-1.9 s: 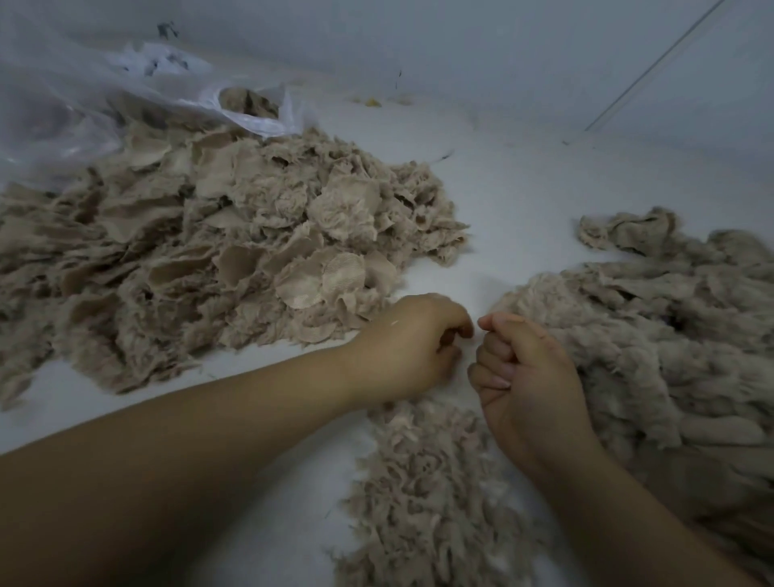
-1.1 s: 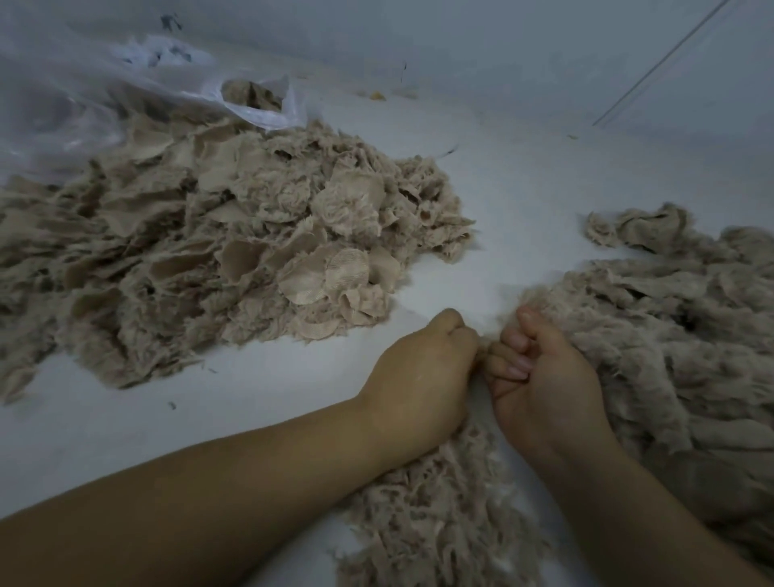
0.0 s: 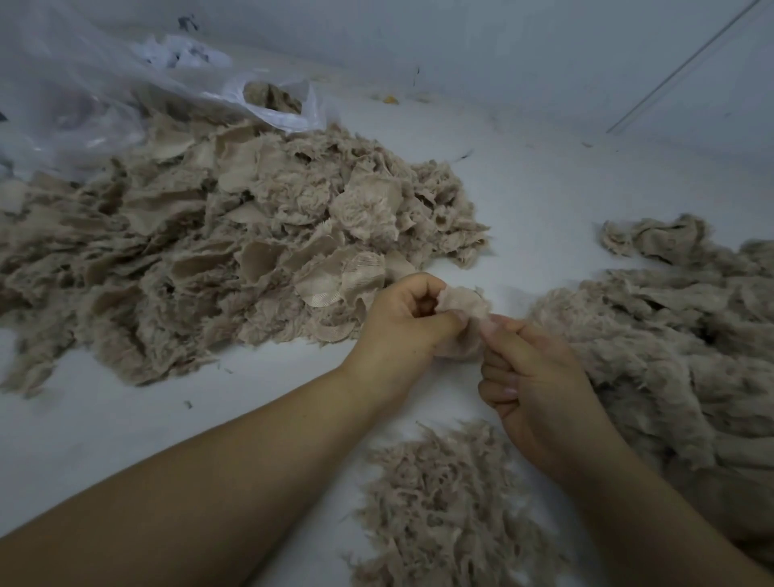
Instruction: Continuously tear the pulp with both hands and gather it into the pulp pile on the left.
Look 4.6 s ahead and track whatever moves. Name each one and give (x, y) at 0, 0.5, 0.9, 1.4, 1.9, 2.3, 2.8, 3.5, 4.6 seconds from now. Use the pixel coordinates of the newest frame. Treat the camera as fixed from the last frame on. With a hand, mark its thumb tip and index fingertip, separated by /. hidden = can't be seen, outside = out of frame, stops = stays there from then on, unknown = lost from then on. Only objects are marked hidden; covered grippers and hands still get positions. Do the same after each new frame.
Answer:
beige pulp piece: (461, 321) (454, 358) (478, 347) (473, 334) hidden hidden hidden hidden hidden
beige pulp piece: hidden hidden hidden (553, 307) (553, 307) (576, 316) (506, 337) (499, 333) (463, 336)
left hand: (463, 318)/(459, 311) (473, 316)/(458, 331) (455, 294)/(441, 309) (480, 327)/(465, 303) (394, 320)/(398, 323) (530, 329)/(578, 302) (474, 332)/(484, 329) (486, 324)/(483, 329) (423, 317)/(427, 322)
right hand: (479, 321)/(481, 322) (462, 348)/(479, 365) (489, 336)/(517, 361) (489, 322)/(493, 341) (519, 328)/(517, 333) (542, 324)/(542, 333) (529, 324)/(516, 311) (514, 320)/(512, 320) (501, 321)/(504, 321)

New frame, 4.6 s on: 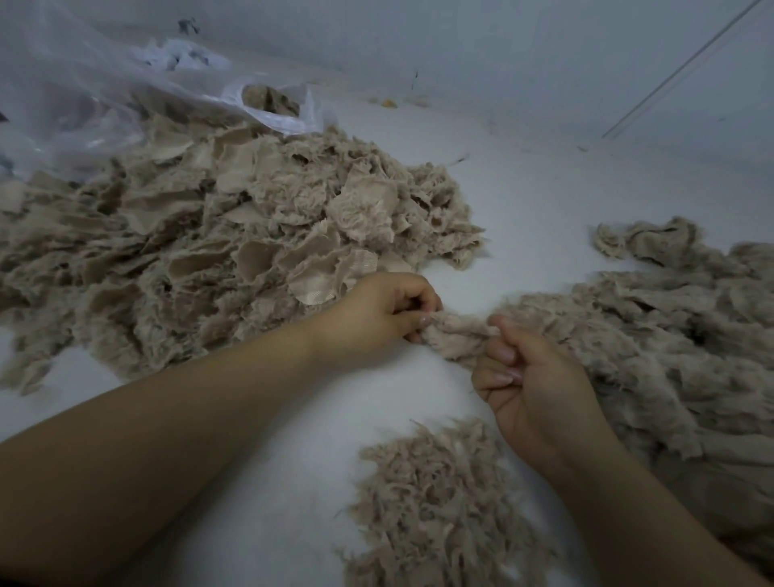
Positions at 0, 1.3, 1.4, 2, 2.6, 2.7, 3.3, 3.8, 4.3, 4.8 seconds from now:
beige pulp piece: (457, 335) (447, 339) (439, 332) (427, 316) (435, 332) (444, 337) (440, 332) (419, 329) (340, 328) (340, 328)
left hand: (418, 317)/(422, 321) (454, 305)/(434, 331) (448, 325)/(438, 324) (434, 312)/(439, 301) (438, 275)/(439, 312) (445, 298)/(434, 318) (405, 263)/(409, 288) (417, 302)/(410, 308) (451, 335)/(466, 313) (374, 317)/(391, 319)
right hand: (495, 321)/(498, 320) (477, 323)/(445, 305) (470, 324)/(443, 310) (467, 329)/(450, 318) (460, 334)/(461, 352) (466, 329)/(468, 346) (469, 330)/(448, 346) (455, 328)/(454, 364) (483, 316)/(477, 335) (484, 323)/(470, 308)

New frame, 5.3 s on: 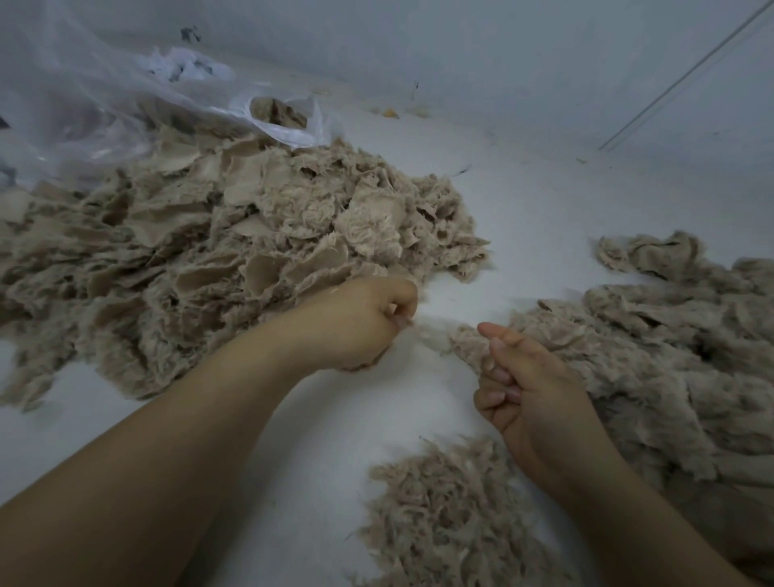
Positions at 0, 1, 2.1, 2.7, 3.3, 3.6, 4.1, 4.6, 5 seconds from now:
beige pulp piece: (469, 345) (477, 353) (459, 335) (474, 330) (459, 364) (478, 351) (468, 341) (469, 339) (365, 330)
left hand: (395, 315)/(398, 327) (450, 341)/(457, 345) (444, 309)/(437, 338) (460, 330)/(465, 336) (449, 303)/(447, 333) (448, 397)/(461, 408) (455, 324)/(442, 337) (428, 338)/(438, 322) (450, 335)/(453, 347)
right hand: (489, 340)/(476, 324) (489, 341)/(482, 330) (496, 331)/(486, 317) (496, 326)/(478, 352) (469, 343)/(447, 374) (492, 335)/(505, 378) (477, 333)/(454, 370) (490, 337)/(481, 354) (491, 338)/(486, 342)

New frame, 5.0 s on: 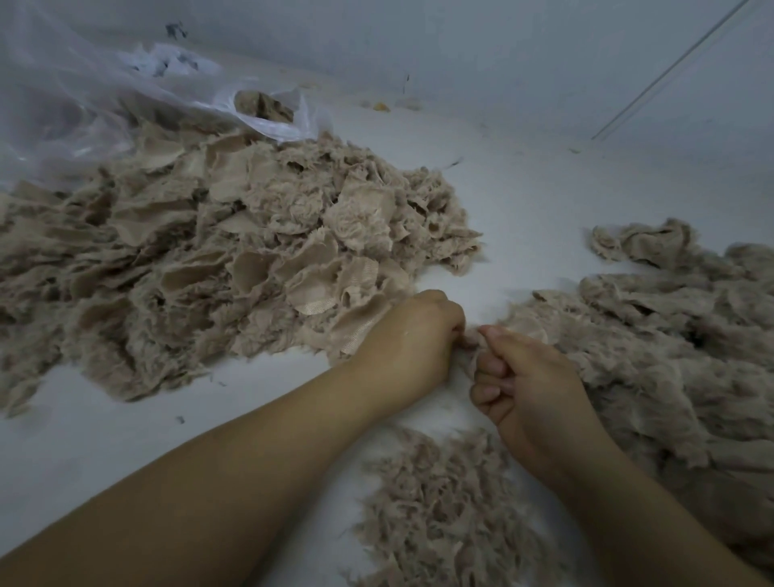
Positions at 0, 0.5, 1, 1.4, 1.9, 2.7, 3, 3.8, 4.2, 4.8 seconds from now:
beige pulp piece: (473, 338) (463, 329) (443, 340) (486, 342) (460, 354) (473, 337) (477, 341) (450, 323) (384, 306) (324, 323)
left hand: (443, 328)/(446, 340) (443, 306)/(450, 318) (425, 295)/(430, 300) (434, 340)/(463, 353) (446, 291)/(439, 324) (460, 355)/(418, 369) (415, 436)/(412, 426) (442, 311)/(432, 300) (376, 302)/(368, 303) (470, 366)/(472, 375)
right hand: (485, 330)/(479, 334) (484, 339)/(481, 318) (478, 331)/(486, 345) (478, 322)/(494, 357) (463, 335)/(454, 370) (487, 317)/(489, 357) (490, 317)/(487, 350) (450, 354)/(444, 372) (478, 334)/(473, 357) (524, 323)/(517, 343)

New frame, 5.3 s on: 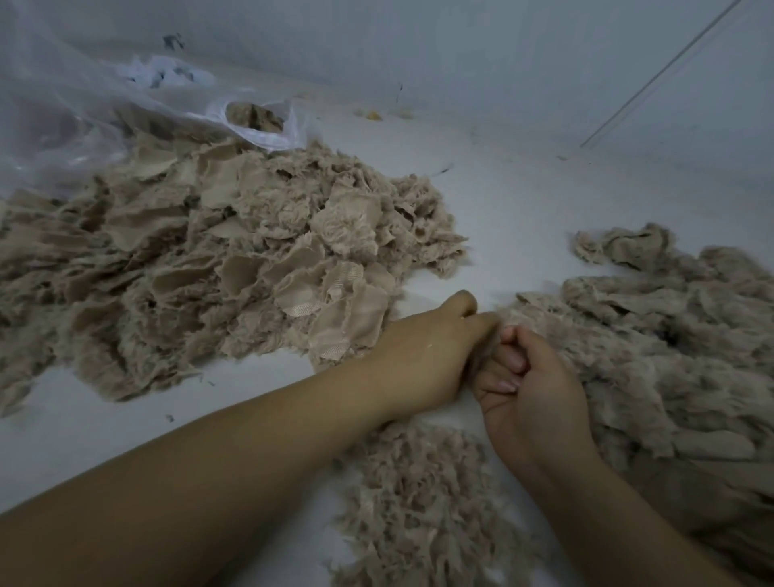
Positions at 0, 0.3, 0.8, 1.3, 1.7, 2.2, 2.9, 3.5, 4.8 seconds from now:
beige pulp piece: (495, 333) (476, 350) (434, 337) (436, 315) (456, 334) (467, 333) (450, 334) (445, 343) (313, 327)
left hand: (466, 352)/(491, 323) (453, 338)/(474, 334) (392, 317)/(410, 320) (404, 303)/(430, 287) (419, 323)/(443, 298) (439, 361)/(422, 349) (440, 362)/(418, 369) (439, 324)/(438, 318) (433, 321)/(439, 336)
right hand: (510, 325)/(507, 336) (506, 328)/(497, 329) (489, 325)/(486, 322) (477, 311)/(437, 350) (458, 326)/(458, 340) (470, 323)/(486, 346) (463, 323)/(468, 351) (455, 326)/(476, 369) (500, 329)/(500, 333)

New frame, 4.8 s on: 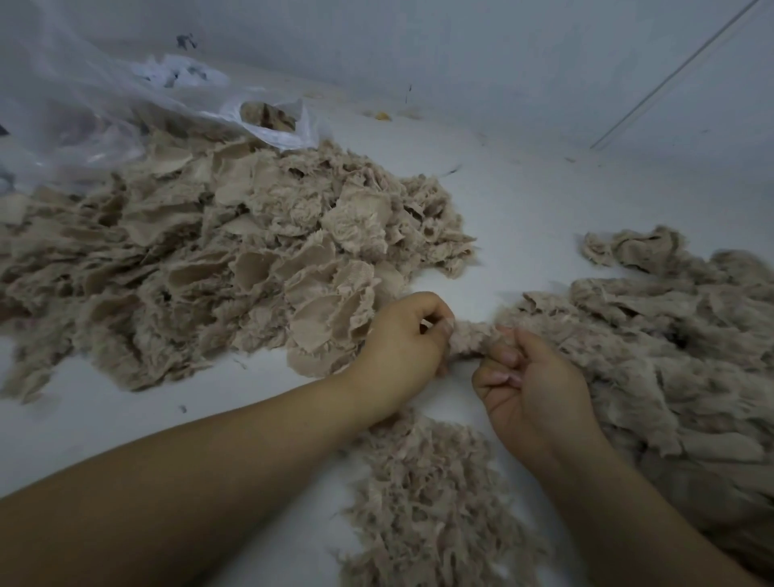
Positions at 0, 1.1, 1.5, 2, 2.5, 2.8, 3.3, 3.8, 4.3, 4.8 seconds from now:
beige pulp piece: (472, 338) (449, 331) (440, 332) (438, 309) (429, 303) (462, 313) (462, 314) (470, 355) (461, 351) (461, 350)
left hand: (441, 319)/(446, 334) (439, 309)/(443, 311) (441, 308)/(449, 315) (435, 304)/(442, 294) (429, 307)/(436, 284) (430, 349)/(458, 342) (457, 356)/(477, 329) (459, 337)/(449, 322) (446, 322)/(428, 354) (457, 412)/(420, 411)
right hand: (507, 329)/(507, 333) (488, 326)/(487, 329) (473, 325)/(457, 326) (462, 332)/(444, 333) (470, 332)/(465, 314) (489, 309)/(460, 336) (461, 333)/(452, 350) (463, 329)/(449, 345) (475, 321)/(447, 339) (478, 321)/(464, 342)

